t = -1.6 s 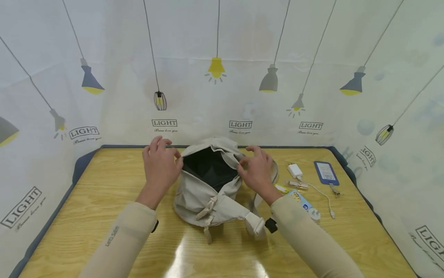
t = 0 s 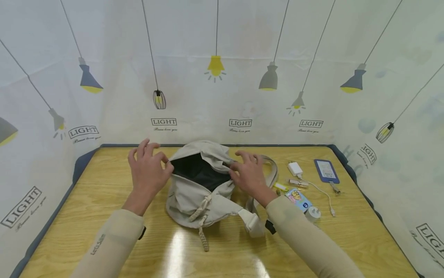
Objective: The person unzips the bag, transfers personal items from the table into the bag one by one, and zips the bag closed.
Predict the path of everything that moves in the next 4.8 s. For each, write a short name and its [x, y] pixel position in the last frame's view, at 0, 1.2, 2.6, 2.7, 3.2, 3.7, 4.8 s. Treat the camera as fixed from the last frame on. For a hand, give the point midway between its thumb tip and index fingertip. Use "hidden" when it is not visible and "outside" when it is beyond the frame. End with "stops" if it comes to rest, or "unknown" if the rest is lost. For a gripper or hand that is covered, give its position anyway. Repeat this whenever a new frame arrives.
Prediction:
white charger with cable: [296, 168] [295, 169] [280, 152] [276, 150] [253, 135] [221, 127] [191, 157]
right hand: [232, 168] [296, 167] [283, 155] [278, 153] [257, 141] [227, 133] [198, 158]

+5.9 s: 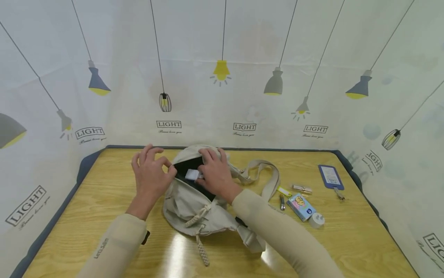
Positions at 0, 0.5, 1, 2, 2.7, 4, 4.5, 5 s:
right hand: [201, 175] [203, 172] [224, 175] [199, 178] [217, 168] [296, 177] [301, 186] [299, 187]

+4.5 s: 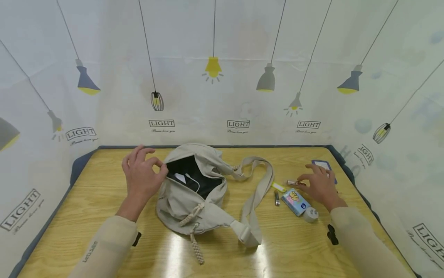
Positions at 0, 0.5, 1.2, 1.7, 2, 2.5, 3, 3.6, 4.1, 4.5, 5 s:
metallic lipstick tube: [296, 184] [293, 183] [293, 176] [271, 168] [251, 163] [212, 168] [197, 171] [191, 176] [189, 180] stops
right hand: [295, 182] [293, 183] [291, 177] [270, 168] [251, 164] [216, 168] [206, 173] [199, 176] [199, 172] [215, 163] [257, 162]

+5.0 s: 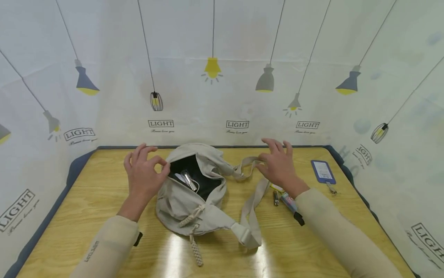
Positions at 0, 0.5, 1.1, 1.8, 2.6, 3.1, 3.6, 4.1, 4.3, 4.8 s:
key with yellow tag: [277, 188] [277, 188] [277, 188] [279, 184] [282, 183] [282, 182] [281, 181] [282, 178] [279, 173] [259, 164]
right hand: [256, 162] [280, 168] [281, 183] [281, 186] [287, 185] [289, 187] [288, 181] [285, 172] [283, 169] [264, 161]

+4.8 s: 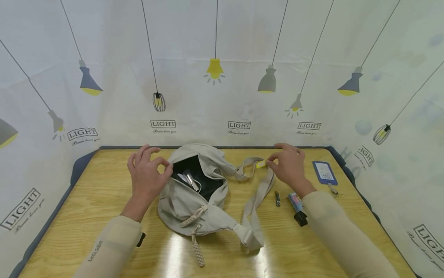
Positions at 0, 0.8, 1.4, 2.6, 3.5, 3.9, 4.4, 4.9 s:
key with yellow tag: [261, 164] [198, 167] [194, 171] [207, 181] stops
right hand: [266, 161] [206, 162] [199, 166] [219, 164] [277, 177] [276, 190] stops

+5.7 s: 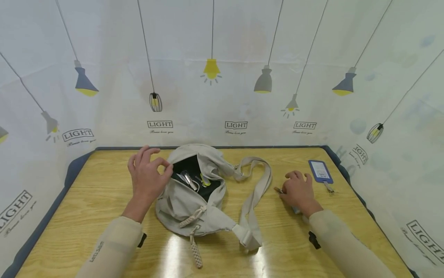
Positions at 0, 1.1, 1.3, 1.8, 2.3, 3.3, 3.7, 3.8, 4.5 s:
metal nail clipper: [278, 191] [267, 175] [259, 171] [233, 165] [204, 164] hidden hidden hidden [198, 179]
right hand: [280, 193] [269, 175] [261, 172] [237, 167] [212, 163] [196, 171] [196, 168] [197, 166] [241, 159]

